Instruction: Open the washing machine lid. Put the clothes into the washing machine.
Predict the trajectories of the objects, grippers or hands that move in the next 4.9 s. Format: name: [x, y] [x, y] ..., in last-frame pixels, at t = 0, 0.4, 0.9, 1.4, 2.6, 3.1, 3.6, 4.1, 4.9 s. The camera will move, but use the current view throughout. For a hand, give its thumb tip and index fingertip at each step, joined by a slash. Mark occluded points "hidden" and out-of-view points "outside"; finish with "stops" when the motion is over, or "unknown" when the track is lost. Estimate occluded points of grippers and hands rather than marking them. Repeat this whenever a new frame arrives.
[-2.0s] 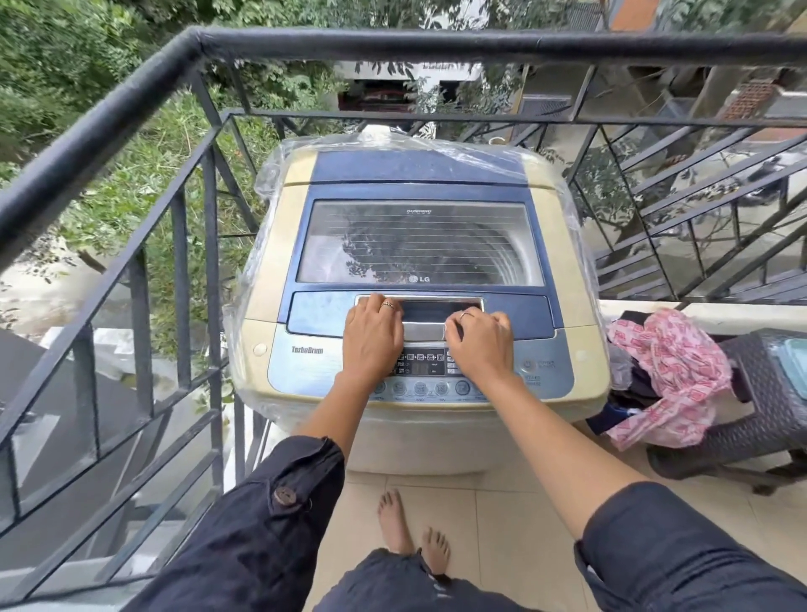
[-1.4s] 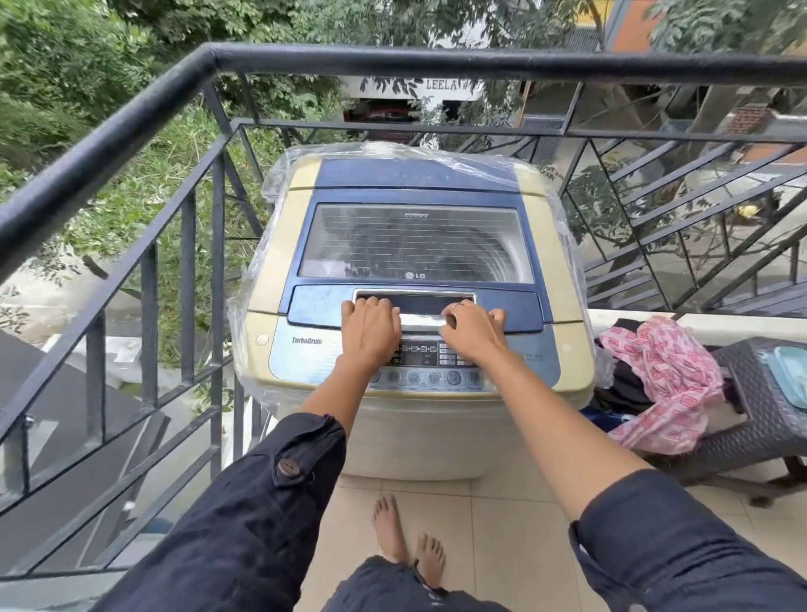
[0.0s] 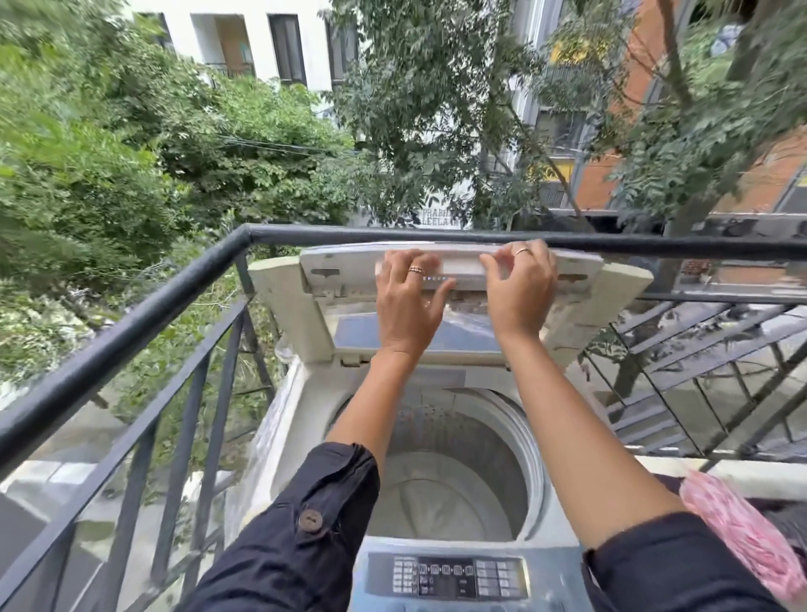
washing machine lid with window: [448, 305] [441, 292] [438, 285] [437, 287] [429, 286] stops
left hand: [445, 272]/[431, 267] [423, 241]/[411, 231] [406, 220]/[399, 228] [400, 236]/[399, 233] [412, 304]/[407, 302] [435, 390]/[435, 387] [533, 417]/[532, 414] [698, 451]/[693, 445] [757, 466]/[727, 454]
right hand: [488, 255]/[497, 260] [497, 243]/[496, 229] [495, 243]/[509, 206] [488, 247]/[514, 206] [505, 292]/[507, 271] [520, 383]/[517, 373] [614, 435]/[609, 425] [760, 471]/[752, 463] outside

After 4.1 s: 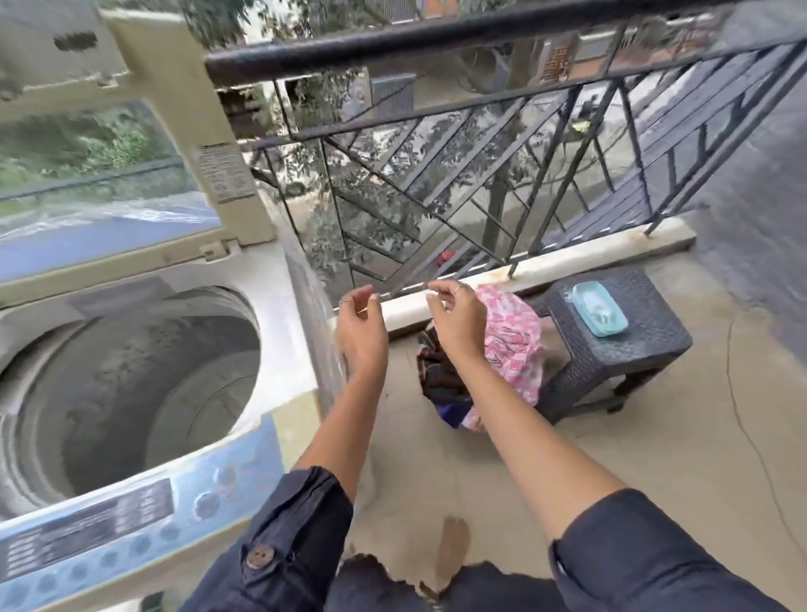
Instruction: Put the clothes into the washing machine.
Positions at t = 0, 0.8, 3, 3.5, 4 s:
pink patterned garment: [508, 343] [508, 343] [541, 229] [544, 212] [543, 200]
left hand: [373, 296]/[373, 290] [484, 276]/[468, 271] unknown
right hand: [430, 296]/[429, 289] [531, 293]/[535, 288] [572, 206]/[572, 208] [575, 178]/[570, 184] [590, 160]/[582, 169]

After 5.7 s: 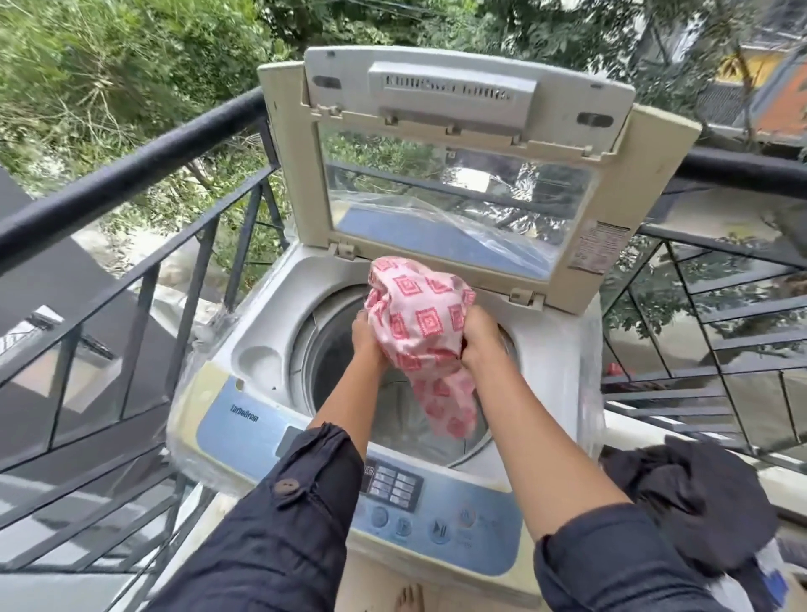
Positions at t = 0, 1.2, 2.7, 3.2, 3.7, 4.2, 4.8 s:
pink patterned garment: [422, 328] [427, 426] stops
plain dark brown garment: [700, 496] [700, 496] [687, 500] [760, 501] outside outside [664, 348]
left hand: [376, 311]/[388, 312] [572, 332]/[582, 331] [651, 465]/[641, 468] [726, 454]/[716, 454] outside [773, 412]/outside [566, 319]/[580, 321]
right hand: [439, 294]/[433, 305] [627, 344]/[633, 342] [698, 500]/[706, 504] outside/[799, 504] outside outside [712, 298]/[684, 311]

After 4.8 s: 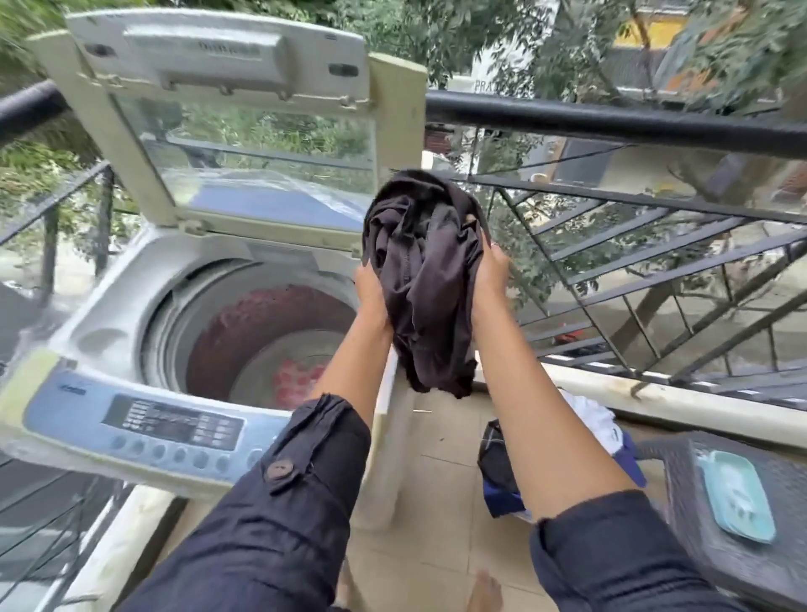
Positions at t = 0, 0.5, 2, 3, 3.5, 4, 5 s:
plain dark brown garment: [425, 271] [243, 253] [250, 357] stops
white garment: [593, 420] [593, 420] [593, 420] [593, 420] [593, 420] [586, 419] [662, 349]
left hand: [366, 261]/[393, 264] [230, 223]/[240, 233] [305, 265]/[310, 259] [567, 356]/[552, 345] [565, 401]/[541, 393] [543, 412]/[543, 418] [588, 307]/[585, 316]
right hand: [466, 225]/[455, 240] [318, 233]/[304, 235] [371, 262]/[358, 266] [658, 387]/[654, 388] [592, 420]/[602, 429] [586, 427]/[587, 428] [675, 316]/[657, 333]

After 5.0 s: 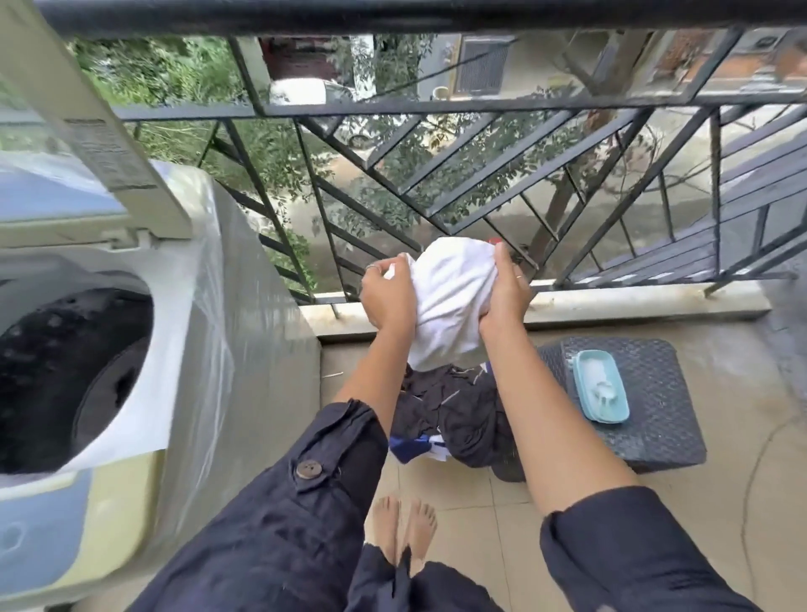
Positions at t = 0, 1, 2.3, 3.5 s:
white garment: [448, 298] outside outside outside
left hand: [399, 253]/[402, 264] outside outside [447, 337]/[425, 322]
right hand: [491, 244]/[478, 266] outside/[23, 217] [83, 285]/[74, 282] [497, 365]/[495, 365]

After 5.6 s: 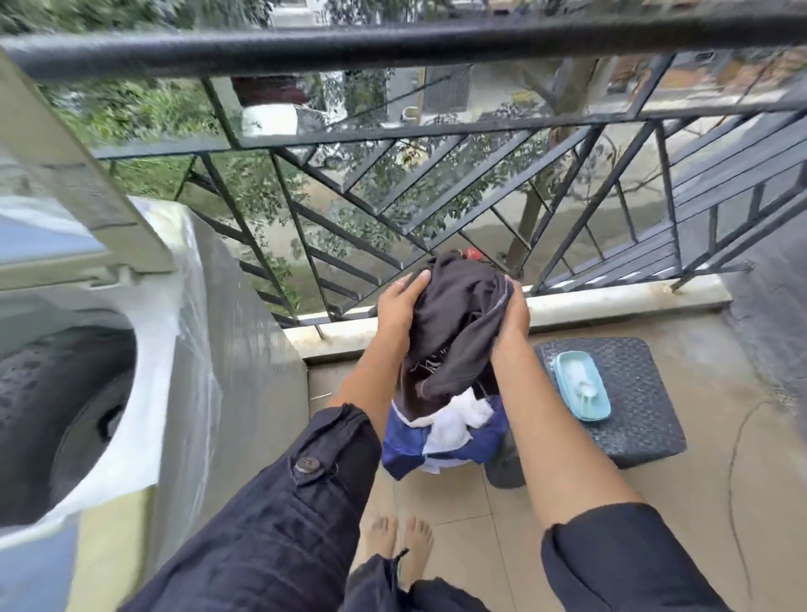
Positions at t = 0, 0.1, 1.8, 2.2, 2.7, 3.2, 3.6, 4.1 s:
dark garment with white print: [454, 328] [450, 319] [18, 366] [47, 374] [108, 432] [108, 432] [108, 432] hidden
left hand: [433, 277]/[437, 277] [439, 275]/[432, 270] outside outside outside [54, 315]/[68, 311] [295, 309]/[300, 304] [395, 336]/[398, 330]

